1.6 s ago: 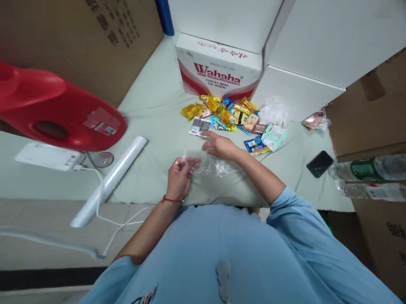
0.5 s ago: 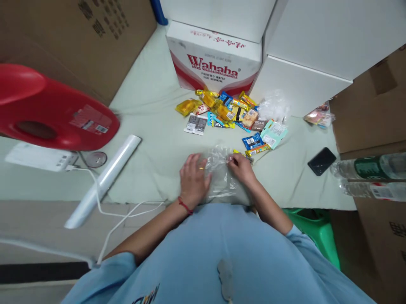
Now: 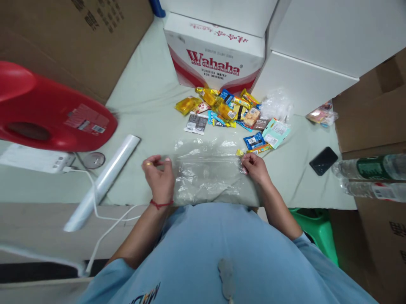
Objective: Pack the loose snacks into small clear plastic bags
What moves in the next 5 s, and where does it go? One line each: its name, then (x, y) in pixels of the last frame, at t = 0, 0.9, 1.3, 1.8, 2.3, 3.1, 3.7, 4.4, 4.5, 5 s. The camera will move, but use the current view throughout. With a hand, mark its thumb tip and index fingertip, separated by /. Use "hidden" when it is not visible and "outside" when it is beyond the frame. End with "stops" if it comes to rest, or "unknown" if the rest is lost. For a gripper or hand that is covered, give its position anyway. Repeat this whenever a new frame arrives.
clear plastic wrap sheet: (208, 171) (214, 175) (214, 175) (214, 175) (214, 175) (205, 176) (214, 168) (210, 162) (211, 164) (216, 166)
dark snack packet with white edges: (196, 124) (194, 120) (214, 163) (217, 165) (217, 165) (217, 165) (217, 165) (217, 165) (217, 165) (213, 163)
yellow-orange snack stick: (260, 149) (260, 149) (260, 149) (259, 149) (216, 166) (217, 170) (217, 170) (217, 170) (217, 170) (211, 170)
left hand: (169, 160)/(161, 157) (200, 174)/(203, 160) (200, 174)/(203, 160) (196, 173)/(199, 159) (197, 174)/(199, 160) (186, 181)/(194, 167) (189, 171)/(190, 176) (190, 163)/(185, 156) (191, 163)/(185, 154) (201, 165)/(200, 168)
right hand: (241, 160)/(243, 160) (192, 126)/(190, 122) (225, 172)/(216, 172) (266, 153)/(263, 148) (216, 175)/(215, 159) (225, 190)/(222, 169) (241, 166)/(239, 169) (216, 145)/(213, 144) (216, 149)/(211, 150) (216, 181)/(213, 181)

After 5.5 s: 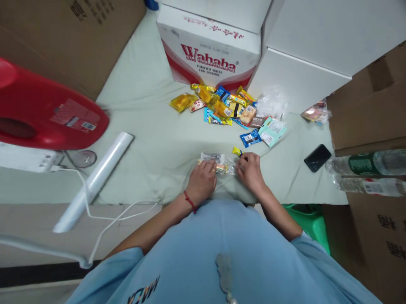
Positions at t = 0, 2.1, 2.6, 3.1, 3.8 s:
clear plastic wrap sheet: (218, 164) (309, 122) (313, 114) (318, 105) (318, 105)
dark snack packet with white edges: (214, 160) (309, 122) (313, 114) (320, 104) (320, 104)
yellow-orange snack stick: (221, 168) (306, 126) hidden hidden hidden
white paper cup with blue print: hidden hidden (140, 79) (140, 79) (209, 164)
left hand: (213, 176)/(219, 165) (188, 178)/(192, 171) (188, 178)/(192, 171) (170, 113)/(157, 104) (203, 181)/(214, 177)
right hand: (239, 165)/(236, 163) (326, 118)/(334, 117) (309, 104)/(318, 102) (321, 114)/(322, 109) (218, 171)/(210, 167)

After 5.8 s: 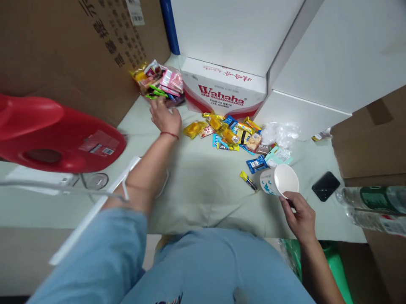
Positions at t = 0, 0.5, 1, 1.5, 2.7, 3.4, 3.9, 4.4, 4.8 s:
white paper cup with blue print: (280, 181) (345, 157) hidden hidden hidden hidden hidden hidden hidden
translucent pink plastic bowl: hidden (158, 103) (169, 150) (207, 181) (153, 164) (150, 154) (152, 149) stops
heap of assorted snack packets: hidden (154, 94) (171, 142) (206, 171) (228, 143) stops
mint green snack packet: (278, 157) (278, 157) (278, 157) (278, 157) (278, 157) (289, 171) (272, 187) stops
clear plastic wrap sheet: hidden hidden hidden hidden hidden (284, 157) (284, 156) (253, 195) (241, 193)
right hand: (285, 201)/(283, 199) (343, 160)/(341, 161) unknown

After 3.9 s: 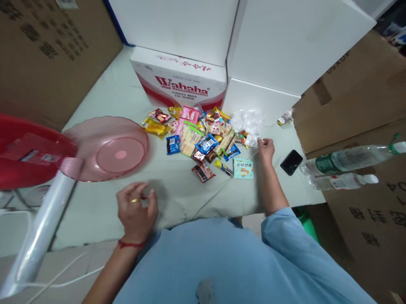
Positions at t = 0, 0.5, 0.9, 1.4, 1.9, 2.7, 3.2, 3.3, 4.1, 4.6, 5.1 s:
clear plastic wrap sheet: (252, 140) (224, 178) (212, 179) (198, 184) (198, 192) (207, 193) (204, 193) (197, 190) (186, 189) (179, 187) (181, 190)
left hand: (152, 190)/(147, 183) (207, 195)/(205, 183) (203, 180)/(201, 181) (193, 186)/(193, 187) (190, 190)/(186, 176) (191, 190)/(188, 190) (171, 197)/(169, 185) (161, 193)/(154, 185) (207, 187)/(201, 189) (202, 196)/(197, 197) (198, 189)/(195, 192)
right hand: (259, 139)/(261, 142) (225, 180)/(226, 179) (230, 180)/(230, 178) (204, 194)/(204, 188) (214, 184)/(216, 184) (228, 184)/(230, 184) (229, 173)/(233, 176) (228, 173)/(232, 175) (219, 204)/(216, 205) (200, 184)/(200, 183) (199, 191)/(199, 188)

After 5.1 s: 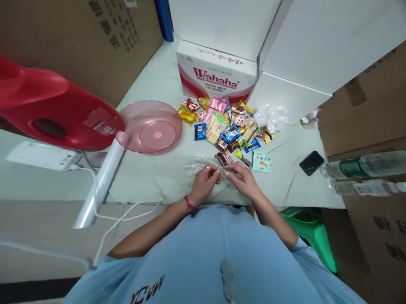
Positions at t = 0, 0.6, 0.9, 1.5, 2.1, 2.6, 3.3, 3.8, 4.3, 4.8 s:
clear plastic wrap sheet: (208, 169) (214, 180) (216, 180) (225, 180) (219, 176) (208, 182) (216, 170) (202, 171) (209, 175) (205, 180)
left hand: (224, 170)/(219, 174) (213, 182)/(211, 186) (192, 184)/(189, 189) (215, 179)/(213, 178) (204, 172)/(204, 172) (176, 184)/(177, 175) (188, 157)/(188, 166) (184, 155)/(188, 162) (183, 154)/(174, 151) (197, 185)/(193, 189)
right hand: (224, 173)/(222, 171) (222, 175)/(224, 177) (240, 173)/(240, 176) (237, 180)/(236, 181) (233, 176)/(232, 177) (238, 172)/(239, 176) (250, 176)/(251, 176) (210, 179)/(210, 181) (207, 199)/(206, 200) (213, 184)/(211, 179)

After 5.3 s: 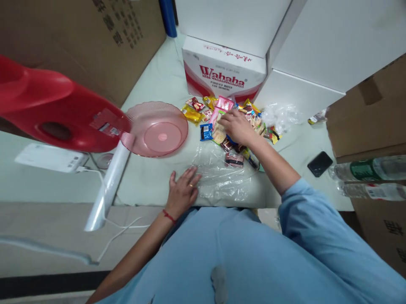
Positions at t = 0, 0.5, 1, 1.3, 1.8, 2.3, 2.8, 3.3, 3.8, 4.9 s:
clear plastic wrap sheet: (222, 175) (222, 175) (222, 175) (222, 175) (222, 175) (222, 175) (210, 180) (208, 173) (208, 172) (215, 174)
green-ended wafer packets: (221, 129) (233, 119) (210, 177) (213, 177) (213, 176) (218, 173) (216, 177) (216, 177) (216, 177) (215, 172)
left hand: (194, 186)/(202, 177) (197, 189)/(200, 176) (192, 200)/(194, 184) (192, 199)/(194, 185) (189, 200)/(192, 187) (189, 207)/(189, 189) (186, 201)/(191, 196) (184, 175)/(183, 179) (190, 175)/(179, 159) (212, 181)/(215, 169)
right hand: (225, 128)/(220, 127) (231, 127)/(235, 123) (212, 188)/(210, 169) (216, 187)/(211, 169) (217, 184)/(212, 168) (221, 181)/(215, 165) (228, 210)/(223, 198) (228, 167)/(229, 170) (212, 157)/(203, 144) (227, 178)/(222, 171)

